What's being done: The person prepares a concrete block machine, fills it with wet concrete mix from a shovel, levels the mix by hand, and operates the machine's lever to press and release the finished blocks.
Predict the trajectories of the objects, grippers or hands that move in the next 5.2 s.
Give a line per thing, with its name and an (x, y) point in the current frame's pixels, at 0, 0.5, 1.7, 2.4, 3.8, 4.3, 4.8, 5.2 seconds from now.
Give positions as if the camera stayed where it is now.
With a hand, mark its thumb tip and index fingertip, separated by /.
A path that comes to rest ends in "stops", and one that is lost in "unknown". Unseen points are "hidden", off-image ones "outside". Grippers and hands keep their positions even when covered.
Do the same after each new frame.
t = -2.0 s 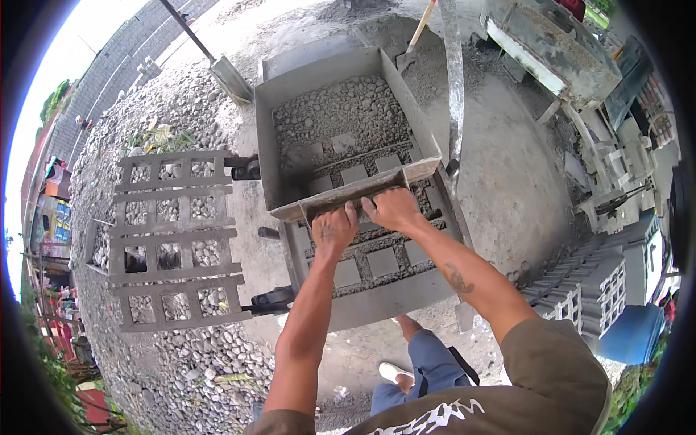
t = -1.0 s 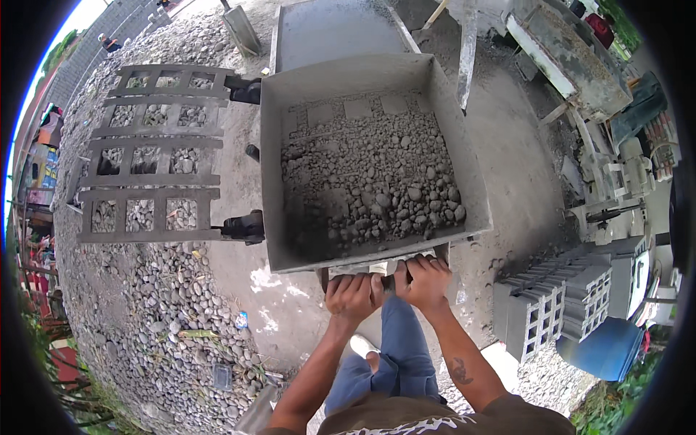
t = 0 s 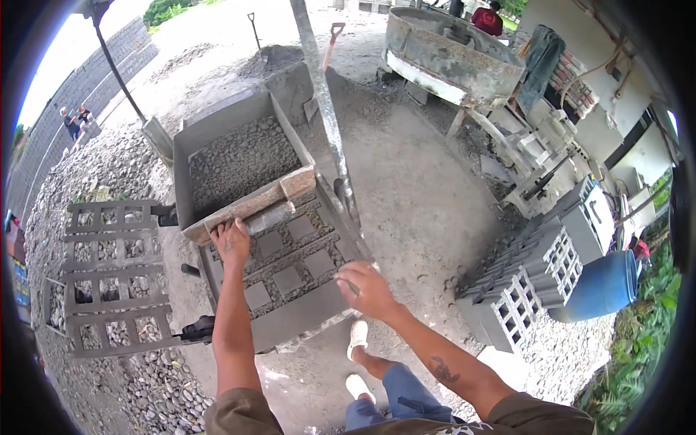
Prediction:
metal sliding feed box: (241, 165) (241, 156) (245, 133) stops
wooden shovel with red handle: (324, 67) (324, 67) (324, 67) (364, 91) (388, 117) (293, 90) (281, 82) outside
left hand: (237, 221)/(235, 224) (219, 217)/(208, 219) (333, 232)/(346, 244) (345, 75)/(351, 78) (386, 95)/(381, 100) (314, 31)/(315, 34) (295, 23)/(296, 28) outside
right hand: (339, 287)/(339, 278) (534, 395)/(531, 398) (386, 34)/(385, 28) (392, 46)/(399, 44) (461, 98)/(461, 103) (388, 35)/(388, 42) (373, 15)/(374, 20) outside

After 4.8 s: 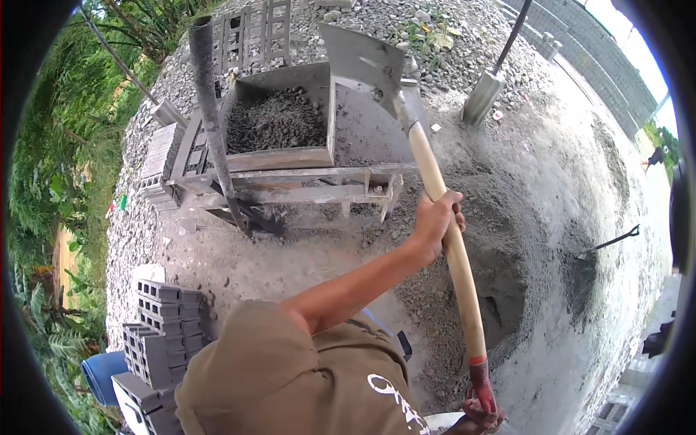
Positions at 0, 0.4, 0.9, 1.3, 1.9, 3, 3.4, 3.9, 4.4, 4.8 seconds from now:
metal sliding feed box: (277, 120) (277, 120) (277, 120) (277, 120) (277, 120) (259, 123) (244, 126) (334, 126) (256, 127) (203, 135)
wooden shovel with red handle: (444, 212) (654, 273) (546, 298) (541, 302) stops
left hand: (459, 193)/(450, 196) (661, 287)/(657, 286) (388, 341)/(382, 342) (194, 324)/(201, 324) (179, 355)/(186, 357) (156, 132)/(160, 129) (214, 118)/(221, 110) (288, 103)/(293, 96) (219, 115)/(225, 106) (180, 129)/(182, 121)
right hand: (497, 413)/(487, 409) outside (584, 313)/(585, 325) (482, 329)/(491, 323) (160, 227)/(166, 219) (213, 129)/(219, 142) (207, 139)/(206, 146) (281, 122)/(282, 134) (212, 137)/(212, 149) (179, 152)/(178, 159)

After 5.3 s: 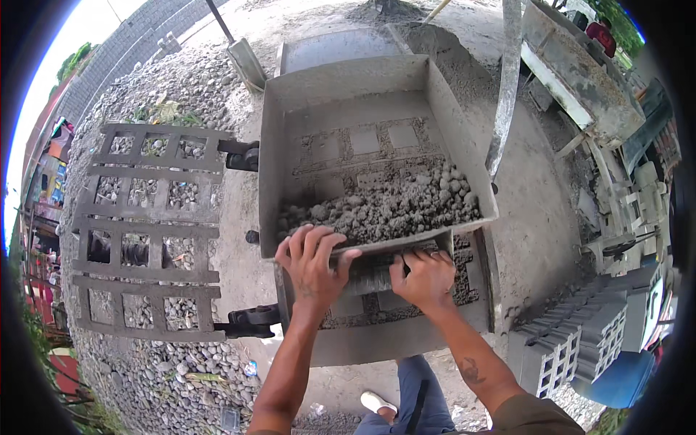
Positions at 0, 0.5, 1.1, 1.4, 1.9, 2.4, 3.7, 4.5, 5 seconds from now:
metal sliding feed box: (372, 161) (363, 121) (380, 249) (378, 245) (353, 110) (352, 119) (382, 252) (389, 232) (384, 234)
left hand: (355, 247)/(339, 239) (343, 189)/(314, 196) (356, 350)/(334, 356) (368, 345)/(349, 345) (339, 170)/(320, 177) (342, 183)/(320, 193) (361, 349)/(339, 355) (367, 334)/(344, 335) (357, 331)/(335, 331)
right hand: (400, 259)/(408, 264) (384, 207)/(393, 212) (402, 345)/(410, 344) (410, 342)/(418, 348) (378, 187)/(386, 193) (316, 157)/(308, 143) (412, 344)/(418, 346) (412, 328)/(419, 335) (404, 327)/(411, 329)

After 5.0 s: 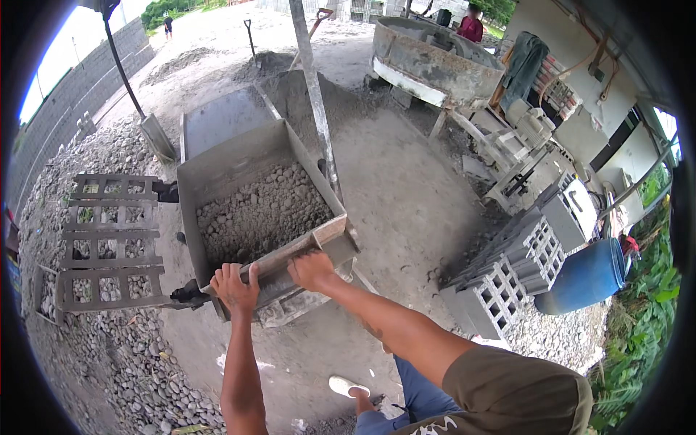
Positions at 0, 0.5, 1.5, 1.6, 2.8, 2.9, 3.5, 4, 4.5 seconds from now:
metal sliding feed box: (263, 212) (262, 216) (220, 123) (221, 123) (227, 185) (217, 158) (230, 146) (252, 232) (222, 165)
left hand: (252, 264)/(240, 269) (255, 265)/(242, 268) (222, 165)/(213, 169) (222, 163)/(213, 169) (253, 253)/(242, 251) (239, 213)/(229, 210) (234, 201)/(219, 212) (264, 282)/(250, 290) (246, 232)/(235, 231)
right hand: (290, 264)/(301, 269) (292, 262)/(304, 269) (247, 168)/(256, 174) (247, 165)/(256, 171) (287, 255)/(296, 258) (272, 215)/(278, 219) (262, 205)/(273, 210) (303, 282)/(313, 284) (274, 238)/(285, 239)

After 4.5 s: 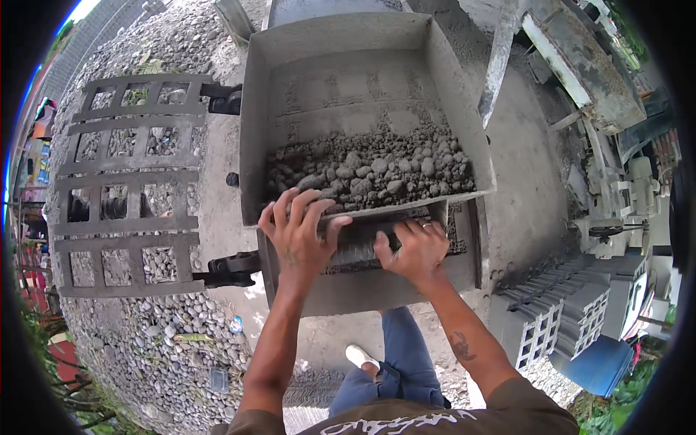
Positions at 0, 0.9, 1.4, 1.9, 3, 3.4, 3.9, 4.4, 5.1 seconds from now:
metal sliding feed box: (364, 128) (411, 344) (371, 284) (338, 43) outside stops
hinged metal press grid: (133, 183) (133, 183) (133, 183) (133, 183) (118, 177) (106, 151) (376, 138) (379, 148) (393, 124)
left hand: (346, 214)/(328, 206) (370, 356)/(343, 349) (360, 310)/(343, 300) (333, 91)/(322, 83) (52, 262)/(56, 249) (33, 310)/(40, 277) (467, 177)/(443, 132) (447, 158)/(420, 155) (458, 85)/(427, 91)
right hand: (385, 232)/(399, 238) (403, 334)/(411, 324) (394, 314)/(409, 306) (374, 113)/(386, 121) (472, 282)/(477, 268) (584, 367)/(586, 366) (621, 393)/(624, 391) unknown

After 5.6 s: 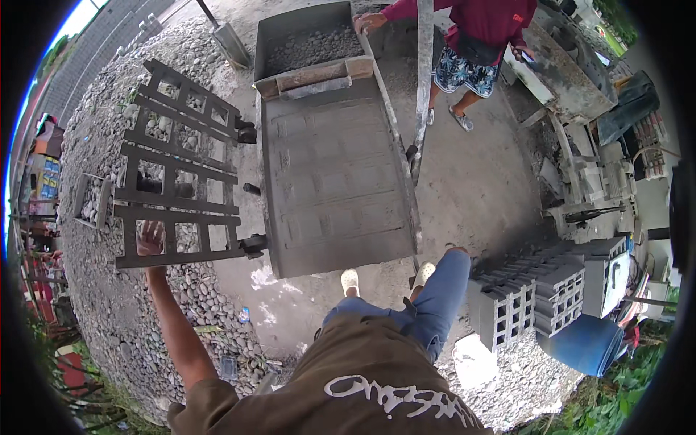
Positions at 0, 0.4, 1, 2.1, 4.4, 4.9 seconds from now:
long metal lever: (424, 82) (424, 82) (424, 82) (500, 89) (530, 143) (536, 265)
left hand: (135, 235)/(145, 220) (334, 195)/(323, 183) (335, 81)/(321, 74) (528, 17)/(522, 30) (599, 126)/(590, 107) (589, 326)/(594, 317)
right hand: (445, 369)/(438, 370) (503, 309)/(500, 311) (512, 313)/(510, 317) (507, 301)/(506, 301) unknown

